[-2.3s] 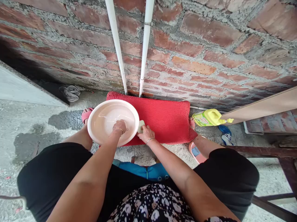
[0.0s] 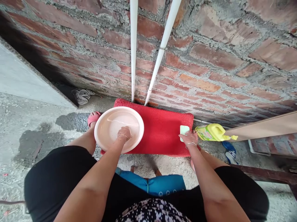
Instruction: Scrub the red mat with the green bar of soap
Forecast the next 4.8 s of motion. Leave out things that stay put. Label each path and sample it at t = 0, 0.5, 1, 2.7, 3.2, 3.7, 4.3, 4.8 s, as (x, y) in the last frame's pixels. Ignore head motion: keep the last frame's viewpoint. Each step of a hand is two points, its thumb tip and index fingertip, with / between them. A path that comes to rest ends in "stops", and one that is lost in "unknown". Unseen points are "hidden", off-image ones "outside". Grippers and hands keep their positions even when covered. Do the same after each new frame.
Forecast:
pale green bar of soap: (184, 132) (152, 116) (184, 125) (170, 123) (156, 127) (172, 129) (150, 130) (146, 129)
left hand: (131, 137)/(127, 130) (131, 137)/(127, 131) (131, 137)/(127, 130) (131, 137)/(128, 130) (143, 130)/(137, 123) (140, 139)/(139, 126) stops
right hand: (180, 134)/(185, 134) (150, 121)/(153, 117) (179, 127)/(184, 126) (166, 126)/(170, 125) (153, 132)/(157, 129) (169, 133)/(173, 131) (148, 137)/(151, 133) (145, 135)/(148, 131)

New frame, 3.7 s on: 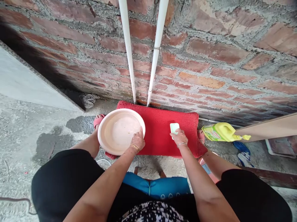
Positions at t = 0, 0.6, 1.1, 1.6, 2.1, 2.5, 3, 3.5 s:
pale green bar of soap: (175, 129) (152, 131) (148, 130) (199, 139) (154, 123) (201, 135) (151, 119) (189, 125)
right hand: (172, 133)/(176, 131) (150, 138)/(153, 133) (146, 136)/(150, 132) (191, 138)/(195, 139) (153, 129)/(156, 125) (193, 136)/(198, 136) (151, 126)/(153, 122) (183, 128)/(188, 127)

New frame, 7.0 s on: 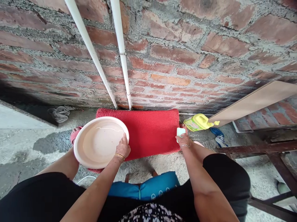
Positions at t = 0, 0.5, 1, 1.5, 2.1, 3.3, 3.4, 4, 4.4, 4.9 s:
pale green bar of soap: (181, 133) (149, 142) (157, 142) (175, 145) (138, 134) (174, 126) (182, 127) (134, 121) (176, 122) (131, 116)
right hand: (176, 136)/(180, 135) (148, 150)/(151, 145) (155, 149)/(159, 146) (174, 151)/(178, 148) (138, 140)/(141, 136) (171, 129)/(175, 128) (178, 129)/(182, 129) (135, 126)/(137, 122) (173, 125)/(177, 124) (131, 122)/(133, 117)

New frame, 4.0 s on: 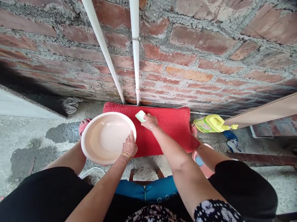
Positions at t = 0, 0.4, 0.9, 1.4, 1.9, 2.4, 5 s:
pale green bar of soap: (142, 117) (187, 122) (138, 112) (182, 115) (147, 117) (177, 126) (154, 136)
right hand: (143, 124)/(145, 119) (183, 125)/(188, 124) (139, 119)/(141, 113) (177, 119)/(182, 118) (146, 124)/(149, 120) (174, 131)/(178, 129) unknown

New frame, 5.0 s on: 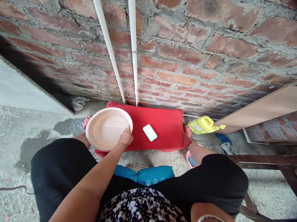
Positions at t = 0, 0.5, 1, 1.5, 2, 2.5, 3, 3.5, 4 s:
pale green bar of soap: (150, 133) (150, 133) (150, 133) (150, 131) (139, 135) (168, 136) (158, 139) (140, 142) (175, 144)

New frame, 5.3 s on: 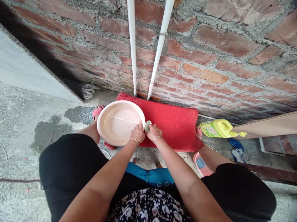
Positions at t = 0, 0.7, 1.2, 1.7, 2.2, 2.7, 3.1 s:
pale green bar of soap: (148, 126) (164, 132) (177, 139) (154, 128) (189, 136) (150, 126) (190, 136)
right hand: (145, 133)/(149, 128) (160, 137)/(165, 134) (173, 142)/(177, 139) (151, 133)/(154, 129) (184, 137)/(190, 136) (148, 132)/(150, 127) (184, 136)/(190, 135)

